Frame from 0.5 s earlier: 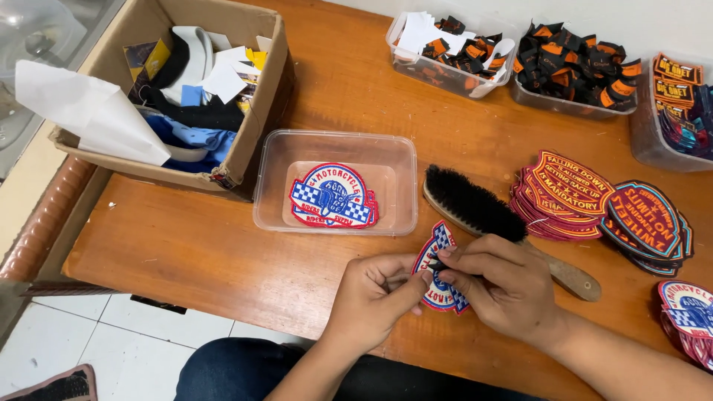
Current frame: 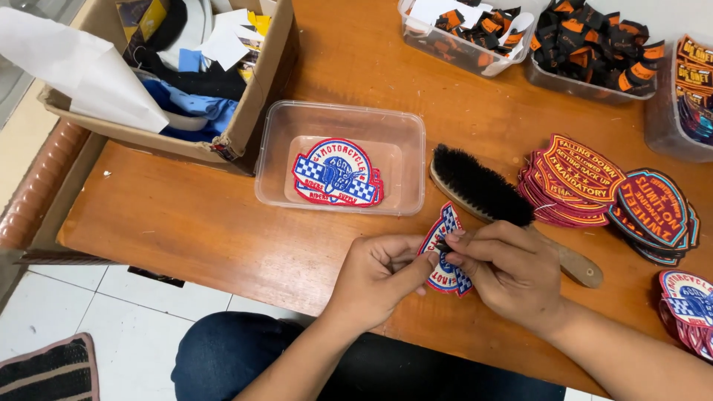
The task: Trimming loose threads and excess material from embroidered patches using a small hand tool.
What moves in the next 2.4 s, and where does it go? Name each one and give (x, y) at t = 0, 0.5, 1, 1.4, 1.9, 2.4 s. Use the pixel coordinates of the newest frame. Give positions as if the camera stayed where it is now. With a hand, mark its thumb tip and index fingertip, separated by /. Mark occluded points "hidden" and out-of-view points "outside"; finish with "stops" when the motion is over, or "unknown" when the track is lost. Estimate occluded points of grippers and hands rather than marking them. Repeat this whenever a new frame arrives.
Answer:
red, white and blue motorcycle patch: (446, 253) (445, 253) (447, 254) (445, 251) (448, 256) (433, 268)
small black trimming tool: (443, 247) (442, 247) (443, 248) (440, 248) (444, 252) (446, 267)
left hand: (437, 256)/(453, 250) (436, 256)/(451, 244) (436, 255)/(452, 240) (436, 255)/(450, 238) (436, 256)/(450, 239) (412, 228)/(414, 269)
right hand: (450, 252)/(451, 243) (450, 251)/(449, 244) (449, 255)/(448, 238) (447, 255)/(445, 242) (451, 255)/(448, 246) (450, 278)/(452, 254)

